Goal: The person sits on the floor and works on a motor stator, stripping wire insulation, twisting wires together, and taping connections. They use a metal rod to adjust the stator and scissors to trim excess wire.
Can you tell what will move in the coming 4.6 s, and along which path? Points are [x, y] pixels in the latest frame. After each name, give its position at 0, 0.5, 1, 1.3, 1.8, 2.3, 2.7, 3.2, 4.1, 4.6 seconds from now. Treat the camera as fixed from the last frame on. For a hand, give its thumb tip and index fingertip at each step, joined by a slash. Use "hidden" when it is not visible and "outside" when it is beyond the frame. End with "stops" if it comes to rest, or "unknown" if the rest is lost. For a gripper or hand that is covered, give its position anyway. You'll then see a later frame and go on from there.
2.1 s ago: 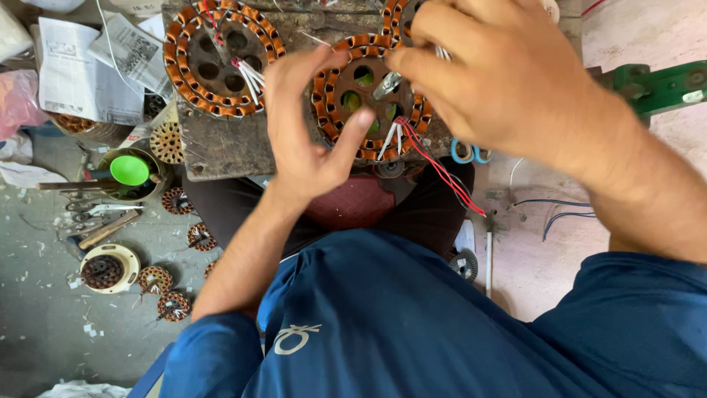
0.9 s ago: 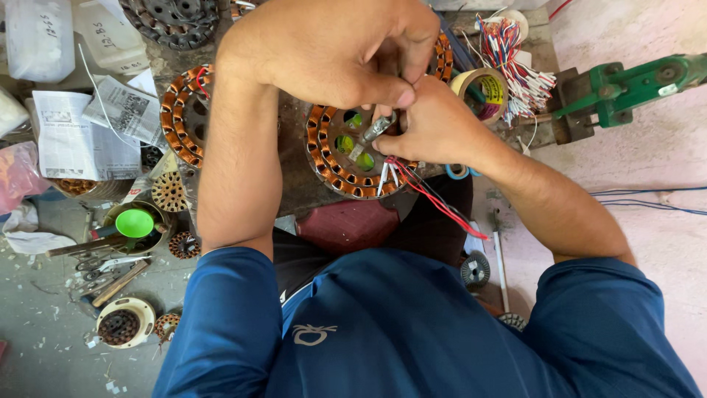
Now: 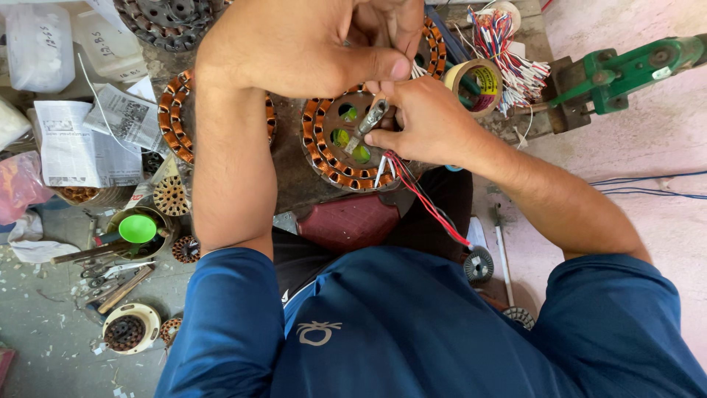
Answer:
red and black lead wires: [428, 201] [393, 212] [423, 208] [418, 202] [418, 202] [418, 202] [449, 217] [403, 127] [399, 105] [404, 146]
left hand: [404, 71]/[403, 53] [410, 61]/[404, 45] [401, 86]/[405, 61] [378, 102]/[385, 85] [410, 85]/[403, 75] [331, 99]/[321, 99] [436, 210]/[445, 194] [424, 152]/[408, 145] [400, 134]/[388, 124] [430, 161]/[420, 159]
right hand: [370, 139]/[367, 93] [373, 139]/[387, 124] [390, 143]/[398, 131] [419, 157]/[419, 145] [423, 162]/[387, 142] [466, 154]/[450, 154] [457, 161]/[453, 155] [432, 141]/[423, 118] [425, 128]/[428, 123] [425, 131]/[426, 124]

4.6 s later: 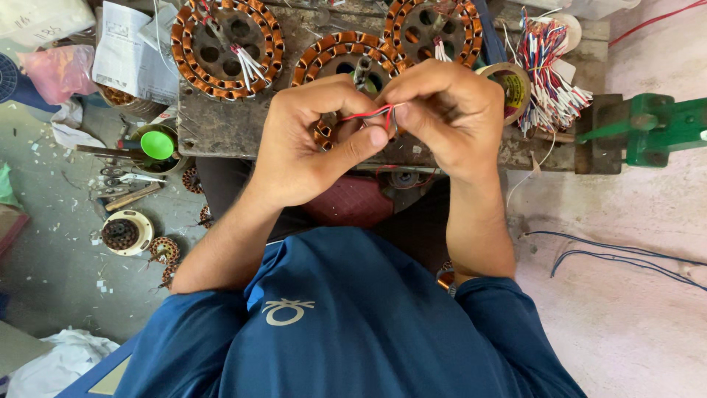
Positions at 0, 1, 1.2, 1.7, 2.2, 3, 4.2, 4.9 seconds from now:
red and black lead wires: [373, 114] [386, 161] [395, 161] [399, 162] [381, 161] [373, 173] [372, 182] [371, 179]
left hand: [385, 133]/[376, 128] [390, 168]/[386, 163] [393, 172]/[391, 163] [397, 159]/[410, 157] [393, 161]/[392, 160] [388, 179]/[389, 176] [388, 187]/[386, 185] [387, 185]/[389, 180]
right hand: [396, 103]/[399, 96] [402, 162]/[405, 158] [410, 161]/[422, 157] [400, 166]/[403, 170] [403, 160]/[415, 156] [407, 179]/[400, 181] [400, 185]/[403, 183] [404, 180]/[403, 184]

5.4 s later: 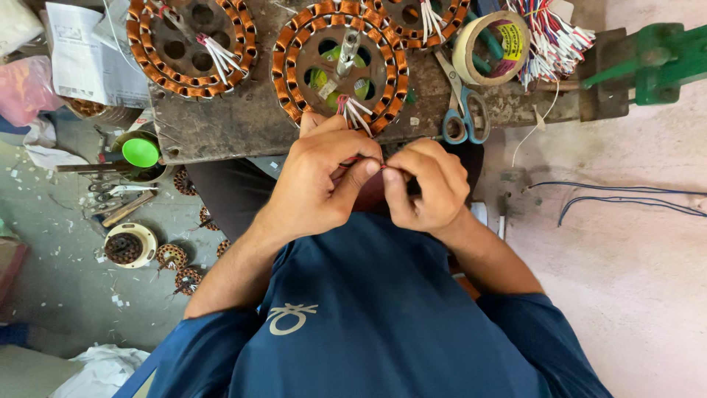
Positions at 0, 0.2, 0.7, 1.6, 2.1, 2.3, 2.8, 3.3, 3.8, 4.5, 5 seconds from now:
red and black lead wires: [359, 161] [360, 158] [360, 161] [386, 152] [387, 156] [389, 149] [375, 151] [384, 146] [393, 144] [406, 124] [402, 121]
left hand: [376, 169]/[377, 161] [375, 165]/[376, 158] [375, 166]/[379, 158] [386, 160]/[385, 151] [384, 162]/[378, 160] [384, 159]/[383, 149] [372, 157]/[373, 148] [385, 148]/[378, 141] [401, 156]/[395, 143] [393, 146]/[387, 132] [387, 149]/[383, 131]
right hand: [387, 159]/[395, 153] [384, 178]/[389, 168] [389, 159]/[395, 158] [395, 145]/[407, 142] [398, 151]/[409, 145] [401, 143]/[410, 141] [393, 159]/[396, 153] [398, 147]/[394, 138] [430, 125]/[422, 114] [431, 126]/[415, 129] [410, 131]/[409, 126]

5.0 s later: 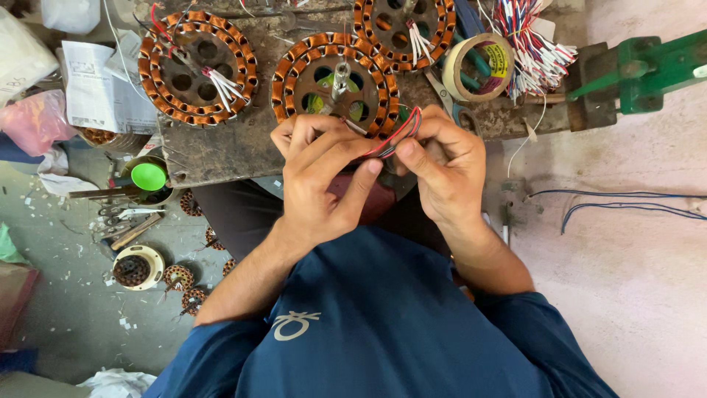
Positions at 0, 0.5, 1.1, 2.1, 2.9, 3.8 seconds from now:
red and black lead wires: [395, 136] [393, 139] [392, 146] [393, 153] [345, 125] [350, 111]
left hand: [383, 162]/[378, 146] [377, 165]/[373, 153] [374, 162]/[371, 153] [346, 26]/[345, 33] outside outside
right hand: [404, 145]/[403, 141] [404, 146]/[395, 139] [389, 158]/[385, 147] [404, 144]/[427, 107] [354, 117]/[340, 104] [372, 117]/[362, 96]

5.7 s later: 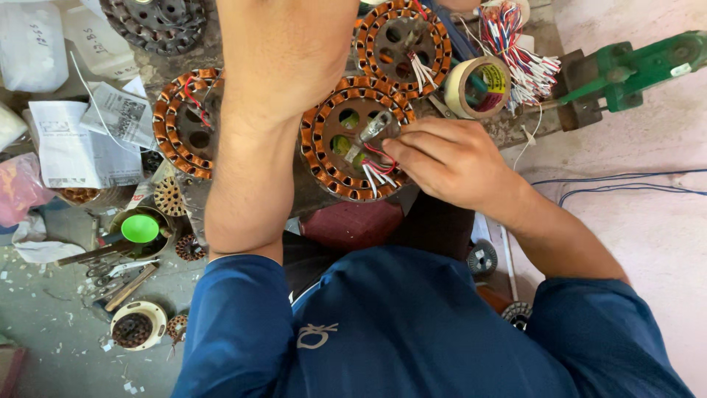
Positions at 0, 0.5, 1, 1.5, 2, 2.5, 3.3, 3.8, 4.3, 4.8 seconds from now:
copper-wound stator with metal shaft: [358, 137] [360, 139] [356, 138] [350, 134] [353, 132] [358, 132] [385, 138] [381, 128] [382, 129] [374, 136]
red and black lead wires: [378, 155] [377, 154] [365, 157] [356, 157] [362, 144] [361, 146] [369, 141] stops
right hand: [394, 157]/[386, 144] [396, 165]/[390, 147] [388, 167]/[375, 145] [386, 164]/[371, 141] [384, 153]/[372, 135] [383, 151]/[373, 133] [390, 190]/[421, 141] [366, 152]/[383, 138] [362, 152]/[381, 140] [358, 154]/[377, 143]

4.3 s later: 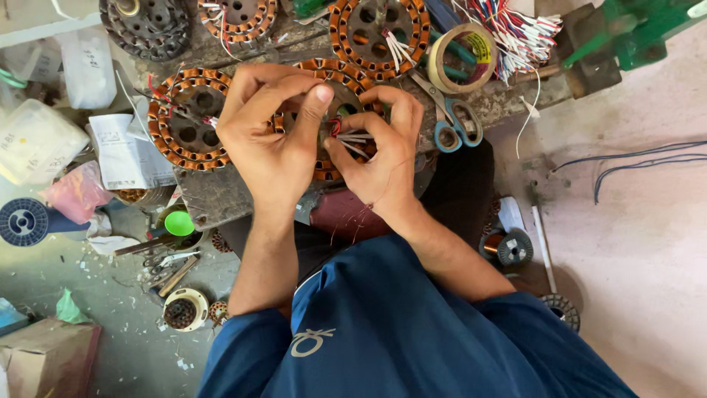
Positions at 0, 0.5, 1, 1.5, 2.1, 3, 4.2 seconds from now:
red and black lead wires: [335, 127] [335, 130] [330, 129] [328, 136] [322, 87] [308, 91] [334, 89]
thin copper wire strand: [365, 210] [359, 223] [386, 198] [392, 197] [408, 203] stops
left hand: [326, 86]/[317, 79] [325, 87]/[314, 84] [313, 75]/[304, 83] [313, 69]/[300, 70] [317, 105]/[286, 85] [314, 150]/[327, 112] [340, 124]/[337, 108]
right hand: [331, 143]/[346, 130] [329, 146]/[345, 134] [325, 147]/[342, 134] [332, 152]/[344, 142] [333, 151]/[345, 139] [327, 157]/[338, 143] [357, 147]/[361, 133]

